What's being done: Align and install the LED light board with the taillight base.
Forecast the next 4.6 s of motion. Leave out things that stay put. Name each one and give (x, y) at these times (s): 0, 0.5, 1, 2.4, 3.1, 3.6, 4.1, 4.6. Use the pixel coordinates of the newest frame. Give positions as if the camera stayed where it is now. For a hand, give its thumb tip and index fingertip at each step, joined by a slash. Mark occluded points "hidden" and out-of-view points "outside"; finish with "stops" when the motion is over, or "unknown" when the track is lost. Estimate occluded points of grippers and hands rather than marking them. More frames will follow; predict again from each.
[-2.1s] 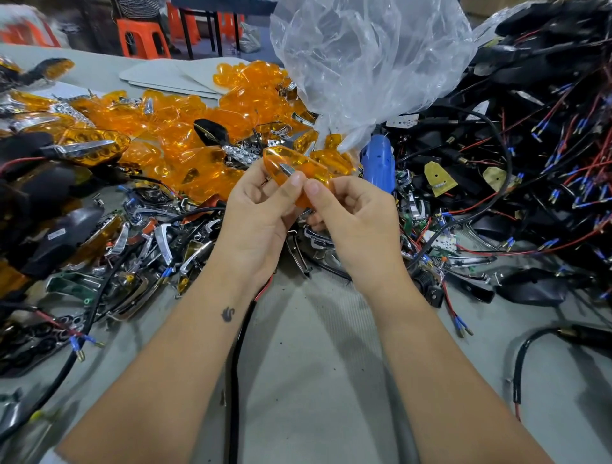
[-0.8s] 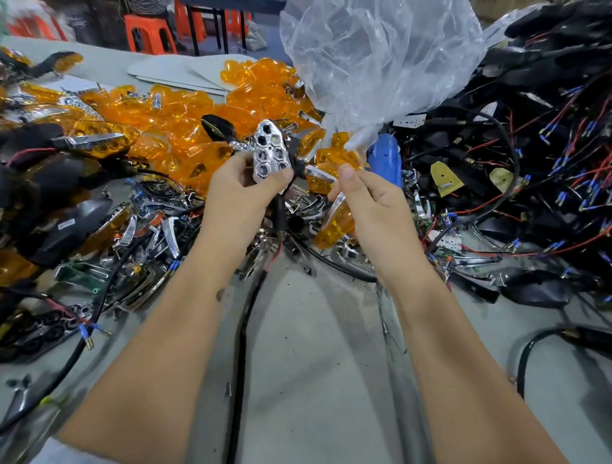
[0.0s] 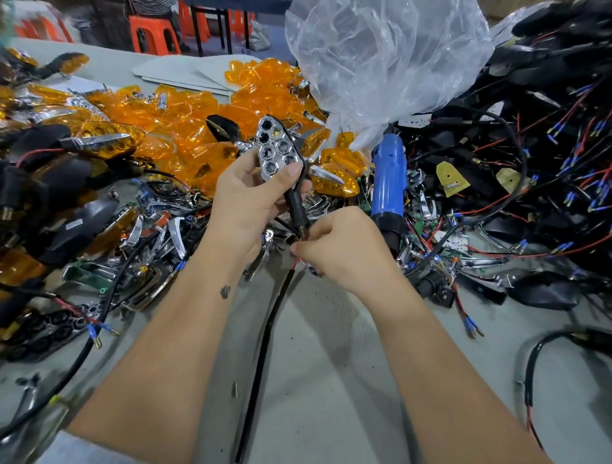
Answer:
black taillight base with LED board and cable: (279, 155) (277, 155) (291, 159) (290, 153) (301, 151) (302, 152) (306, 153) (319, 151)
left hand: (299, 167)/(289, 157) (296, 165)/(288, 153) (291, 157)/(301, 160) (300, 173)/(302, 156) (310, 185)/(313, 167) (311, 225)/(315, 166) (299, 240)/(313, 160) (306, 250)/(321, 159)
right hand: (293, 246)/(310, 258) (299, 242)/(312, 206) (298, 244)/(310, 207) (295, 243)/(317, 206) (298, 239)/(320, 210) (296, 235)/(330, 214) (289, 232)/(332, 215) (302, 233)/(330, 216)

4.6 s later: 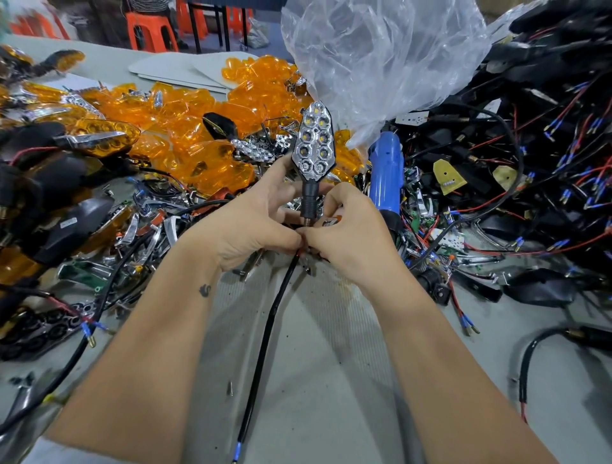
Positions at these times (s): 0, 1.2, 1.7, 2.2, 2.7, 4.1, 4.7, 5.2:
amber lens cover with chrome trim: (331, 220) (375, 221) (387, 203) (369, 210) (367, 220) (370, 222) (383, 216) (366, 220)
black taillight base with LED board and cable: (315, 148) (322, 149) (333, 165) (332, 172) (330, 178) (344, 179) (362, 175) (337, 183)
left hand: (302, 248)/(317, 157) (328, 253)/(341, 177) (327, 265)/(339, 174) (328, 271)/(339, 167) (334, 185)/(344, 208) (316, 183)/(341, 207) (309, 250)/(323, 241) (325, 177)/(334, 172)
right hand: (298, 231)/(326, 214) (357, 187)/(364, 173) (363, 159)/(360, 151) (336, 158)/(337, 163) (337, 167)/(348, 174) (357, 152)/(349, 155) (380, 158)/(369, 155) (352, 162)/(345, 156)

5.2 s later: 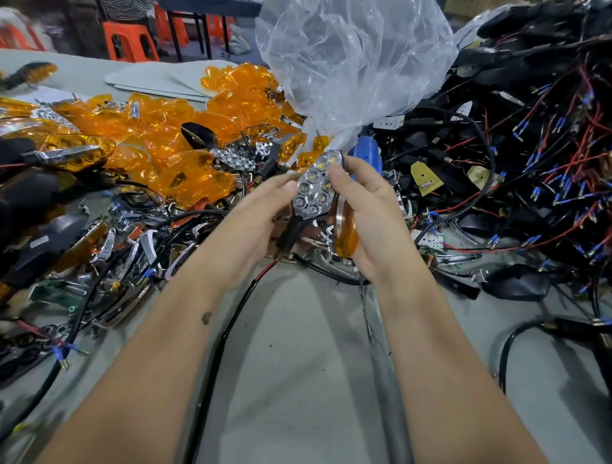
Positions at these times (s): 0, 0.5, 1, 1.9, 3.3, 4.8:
amber lens cover with chrome trim: (345, 226) (330, 214) (340, 192) (334, 173) (292, 177) (289, 195)
black taillight base with LED board and cable: (315, 190) (287, 196) (282, 197) (294, 202) (278, 188) (277, 206)
left hand: (302, 185)/(312, 179) (293, 185)/(301, 178) (293, 189)/(290, 186) (299, 195)/(302, 180) (282, 190)/(290, 180) (261, 175)/(282, 171)
right hand: (328, 169)/(322, 163) (325, 200)/(328, 165) (344, 168)/(344, 173) (323, 177)/(319, 155) (283, 188)/(292, 162) (248, 206)/(293, 245)

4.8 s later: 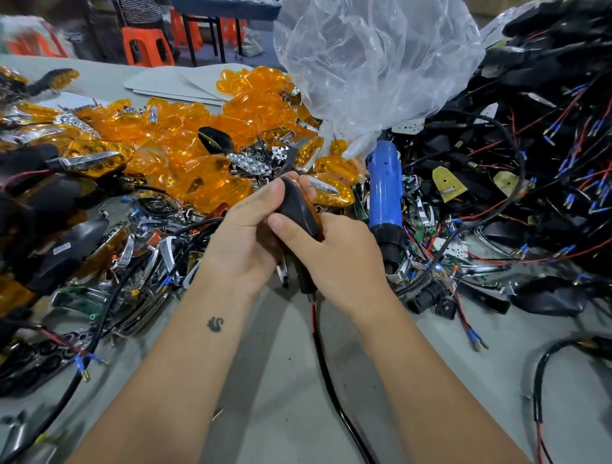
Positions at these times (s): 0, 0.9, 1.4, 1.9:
amber lens cover with chrome trim: (310, 204) (318, 202) stops
left hand: (281, 183)/(304, 179) (286, 169)/(309, 196) (293, 168)/(318, 181) (295, 174)/(318, 174)
right hand: (268, 216)/(312, 255) (273, 215)/(288, 246) (277, 210)/(306, 243) (268, 221)/(309, 200)

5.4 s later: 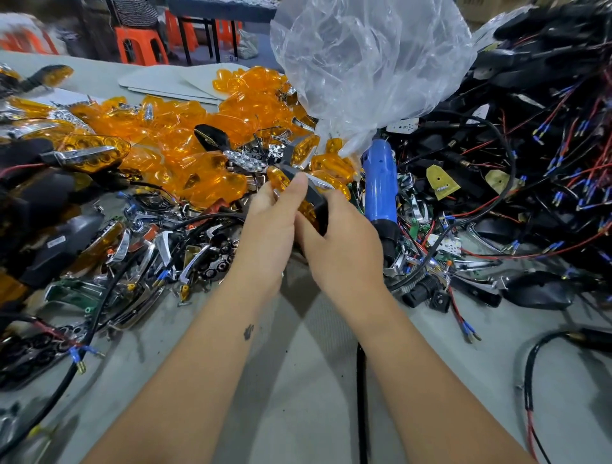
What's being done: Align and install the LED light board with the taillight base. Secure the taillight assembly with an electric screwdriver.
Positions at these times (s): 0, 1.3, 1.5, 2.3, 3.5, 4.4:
amber lens cover with chrome trim: (290, 191) hidden hidden hidden (272, 211) hidden
black taillight base with LED board and cable: (310, 204) (248, 206) (255, 206) (274, 207) (291, 214) (277, 218)
left hand: (305, 172)/(303, 181) (244, 158)/(272, 183) (245, 160)/(277, 188) (263, 163)/(303, 181) (275, 167)/(310, 183) (271, 180)/(312, 192)
right hand: (288, 205)/(305, 208) (314, 248)/(312, 249) (313, 249)/(310, 249) (326, 215)/(329, 211) (309, 198)/(310, 194) (319, 193)/(310, 182)

